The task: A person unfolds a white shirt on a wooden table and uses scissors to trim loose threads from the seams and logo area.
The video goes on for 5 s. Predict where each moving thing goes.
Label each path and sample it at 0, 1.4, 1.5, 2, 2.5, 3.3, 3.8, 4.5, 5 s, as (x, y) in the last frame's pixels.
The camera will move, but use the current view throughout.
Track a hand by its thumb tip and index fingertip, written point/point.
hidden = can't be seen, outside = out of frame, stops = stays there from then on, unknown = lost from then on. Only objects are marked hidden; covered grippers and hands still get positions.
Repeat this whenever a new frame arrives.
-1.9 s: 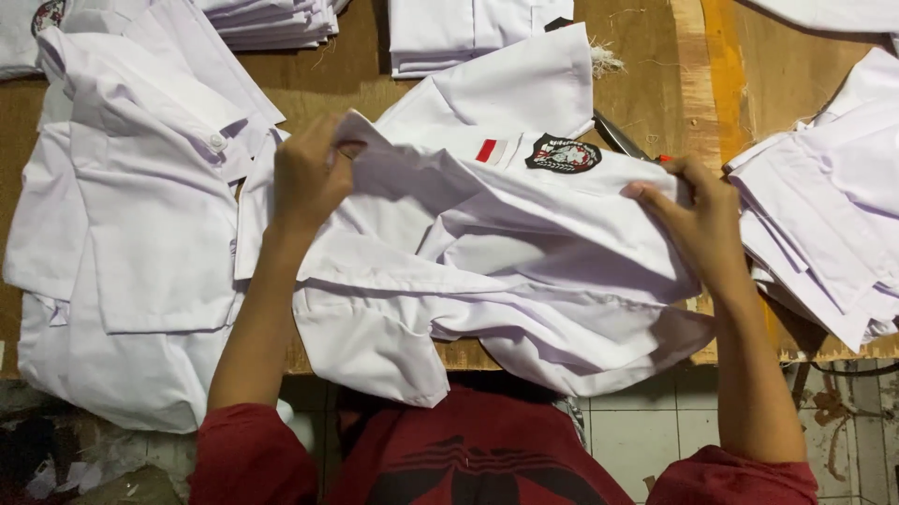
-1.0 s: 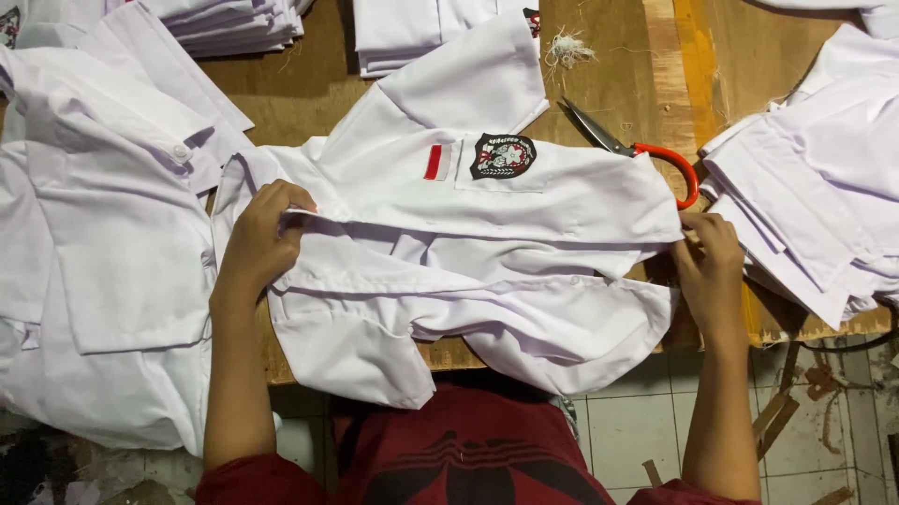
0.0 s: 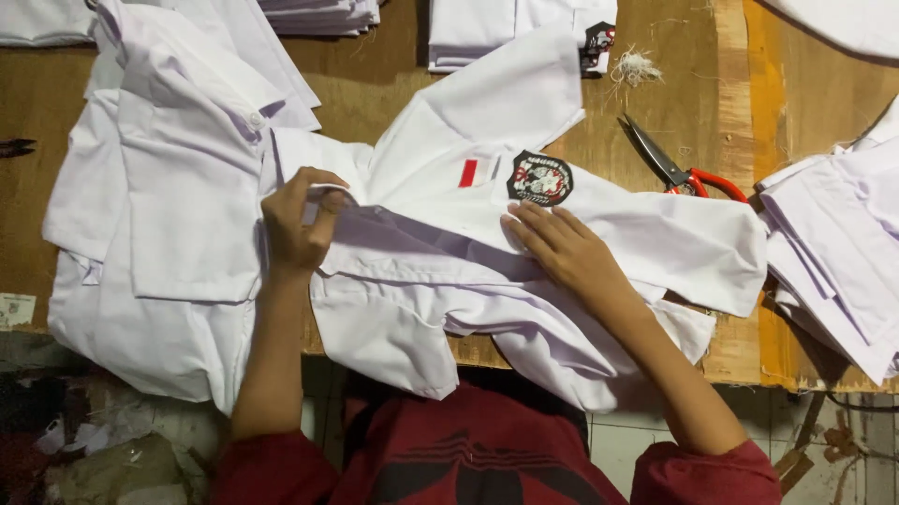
white short-sleeved shirt with badge: (492, 238) (509, 242) (508, 245) (508, 245) (508, 246) (506, 238) (509, 229) stops
left hand: (334, 185)/(343, 192) (474, 200)/(485, 149) (430, 155)/(450, 137) (395, 125)/(413, 107) (423, 211)/(414, 123) (416, 183)/(420, 124) (482, 251)/(497, 251) (477, 209)/(468, 200) (449, 177)/(442, 183)
right hand: (511, 264)/(509, 218) (643, 151)/(653, 133) (605, 173)/(602, 154) (557, 261)/(544, 246) (482, 190)/(477, 182) (560, 114)/(559, 115) (656, 210)/(649, 192) (594, 236)/(595, 233) (600, 218)/(598, 217)

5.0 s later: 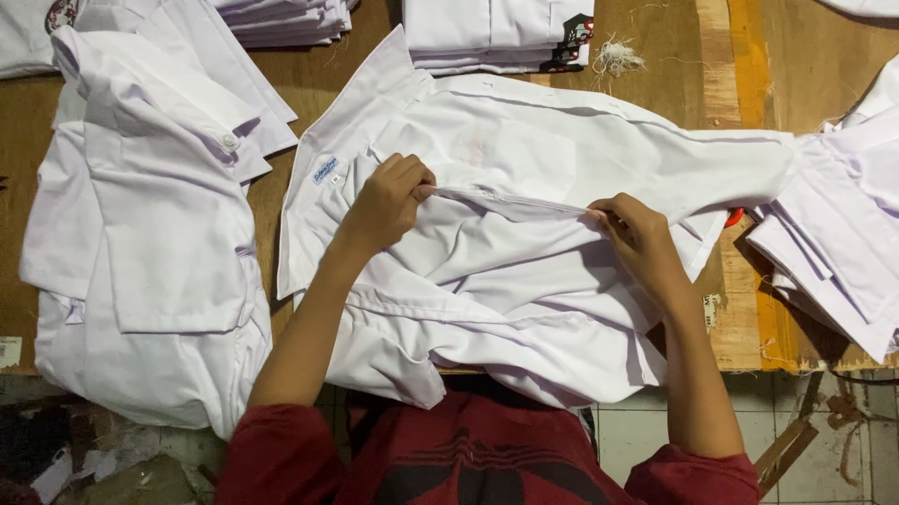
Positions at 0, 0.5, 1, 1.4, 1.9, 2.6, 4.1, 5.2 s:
white short-sleeved shirt with badge: (506, 231) (508, 231) (507, 233) (499, 230) (499, 231) (491, 227) (502, 212) (488, 226)
left hand: (436, 183)/(430, 190) (472, 203)/(464, 196) (453, 187)/(445, 195) (465, 201)/(460, 195) (463, 197)/(453, 195) (411, 152)/(401, 160) (492, 120)/(478, 119) (532, 283)/(526, 280)
right hand: (593, 214)/(591, 213) (580, 216)/(570, 218) (516, 225)/(517, 201) (500, 201)/(494, 195) (502, 213)/(501, 192) (619, 147)/(604, 150) (722, 122)/(703, 138) (571, 299)/(561, 279)

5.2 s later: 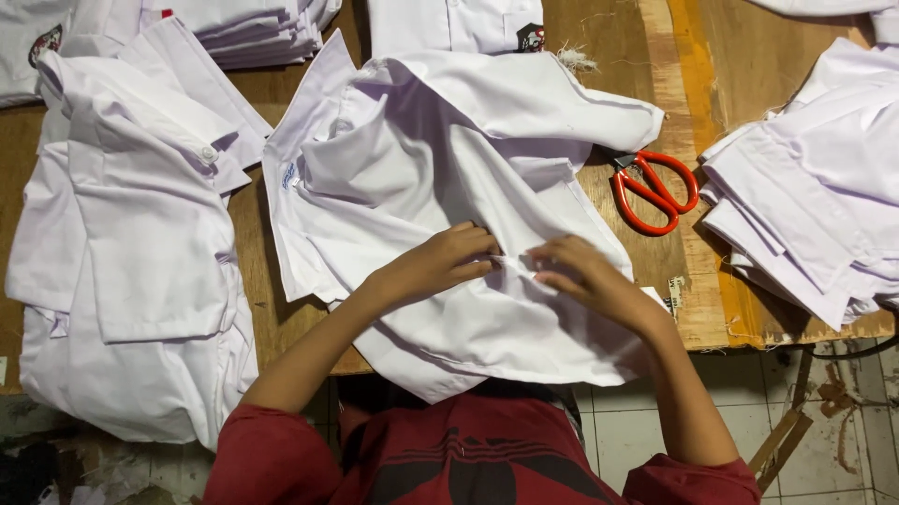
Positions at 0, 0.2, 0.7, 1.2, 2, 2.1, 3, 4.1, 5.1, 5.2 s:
white short-sleeved shirt with badge: (457, 217) (457, 216) (444, 193) (444, 194) (456, 208) (458, 208) (449, 216) stops
left hand: (499, 267)/(495, 265) (481, 251)/(480, 252) (404, 200)/(390, 181) (410, 194)/(391, 188) (439, 218)/(437, 211) (450, 223)/(447, 216) (459, 235)/(460, 233) (405, 208)/(407, 209) (405, 269)/(406, 249) (409, 274)/(407, 216)
right hand: (539, 282)/(529, 265) (537, 287)/(537, 282) (593, 247)/(584, 234) (499, 314)/(507, 291) (637, 237)/(631, 232) (635, 236)/(633, 227) (522, 215)/(518, 212) (583, 247)/(567, 249) (459, 254)/(459, 235) (468, 259)/(473, 247)

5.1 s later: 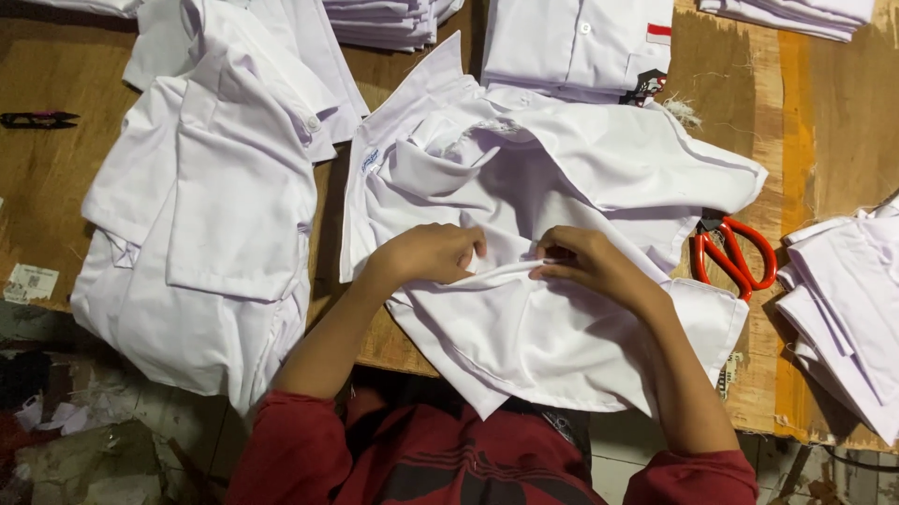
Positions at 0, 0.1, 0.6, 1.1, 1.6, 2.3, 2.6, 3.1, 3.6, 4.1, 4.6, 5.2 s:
white short-sleeved shirt with badge: (534, 231) (534, 232) (541, 226) (551, 220) (554, 215) (552, 226) (551, 227) (545, 227) (542, 227) (565, 230) (553, 238) (549, 232)
red-handled scissors: (719, 236) (719, 236) (719, 236) (719, 236) (719, 236) (719, 236) (719, 236) (719, 236) (719, 236) (719, 236) (719, 240) (806, 262)
left hand: (473, 278)/(475, 257) (476, 284)/(484, 226) (481, 206)/(478, 204) (476, 235)/(469, 231) (341, 254)/(373, 248) (406, 312)/(415, 311) (411, 313)/(417, 311) (406, 315)/(413, 312) (407, 312)/(414, 307) (475, 313)/(481, 307) (627, 353)/(652, 340) (605, 338)/(623, 323)
right hand: (536, 278)/(539, 259) (548, 286)/(555, 275) (585, 295)/(575, 292) (606, 208)/(597, 201) (520, 266)/(508, 244) (445, 336)/(446, 284) (451, 310)/(448, 304) (454, 308)/(449, 298) (455, 290)/(453, 289) (559, 254)/(554, 248) (705, 262)/(740, 239) (775, 292)/(823, 283)

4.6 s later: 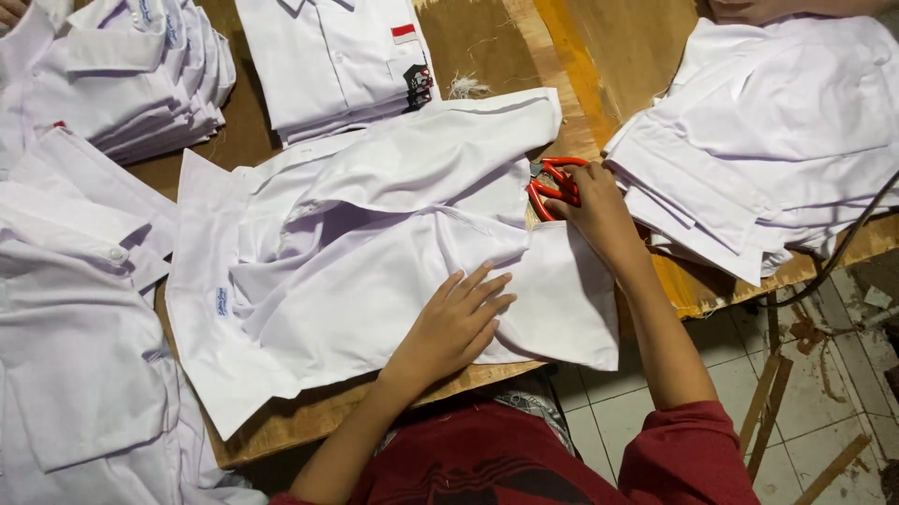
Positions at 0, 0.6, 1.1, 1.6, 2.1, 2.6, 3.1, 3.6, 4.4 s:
white short-sleeved shirt with badge: (386, 252) (395, 245) (357, 253) (361, 246) (384, 241) (389, 246) (382, 246) (389, 242) (393, 242)
red-handled scissors: (549, 180) (612, 168) (466, 252) (379, 302) (390, 318) (415, 286) (412, 311) stops
left hand: (496, 321)/(513, 298) (485, 314)/(496, 292) (412, 365)/(420, 359) (278, 387)/(284, 381) (302, 364)/(299, 359) (319, 365)/(314, 355) (320, 360)/(318, 358) (313, 359)/(314, 356) (313, 355)/(312, 350)
right hand: (547, 204)/(564, 172) (602, 205)/(634, 179) (479, 257)/(474, 225) (409, 317)/(387, 278) (424, 330)/(403, 291) (445, 302)/(427, 264) (443, 313)/(423, 286) (449, 328)/(438, 300) (446, 322)/(428, 296)

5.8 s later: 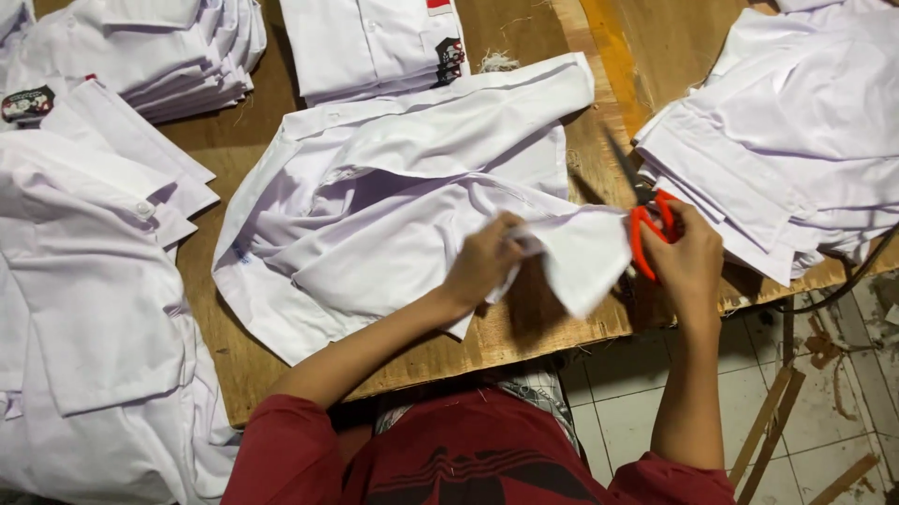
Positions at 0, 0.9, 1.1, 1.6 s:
white short-sleeved shirt with badge: (421, 203) (408, 204) (409, 206) (400, 209)
red-handled scissors: (645, 201) (614, 244) stops
left hand: (529, 243)/(530, 234) (449, 154)/(465, 146) (444, 160)/(457, 148) (411, 238)/(427, 243)
right hand: (639, 226)/(664, 205) (496, 268)/(501, 244) (464, 250)/(473, 247) (459, 237)/(454, 238)

